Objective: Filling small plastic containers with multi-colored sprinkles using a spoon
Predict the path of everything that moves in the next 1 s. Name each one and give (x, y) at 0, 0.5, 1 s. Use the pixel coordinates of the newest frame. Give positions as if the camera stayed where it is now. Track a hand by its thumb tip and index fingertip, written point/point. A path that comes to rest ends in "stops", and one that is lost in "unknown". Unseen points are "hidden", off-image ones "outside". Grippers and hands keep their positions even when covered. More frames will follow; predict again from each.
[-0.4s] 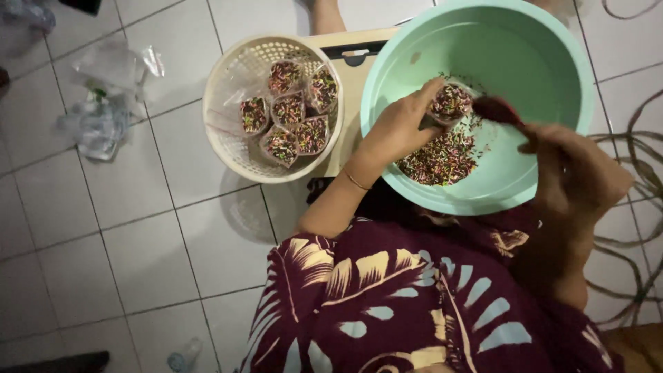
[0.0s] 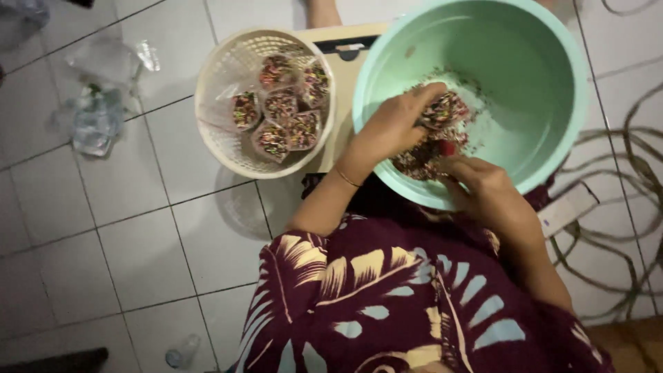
small clear plastic bag of sprinkles: (443, 111) (434, 135) (431, 139)
red spoon: (449, 153) (453, 161) (454, 183)
left hand: (416, 128)/(444, 88) (403, 134)/(444, 116) (401, 146)/(434, 119)
right hand: (444, 184)/(439, 165) (436, 193)/(439, 180) (437, 161)/(446, 146)

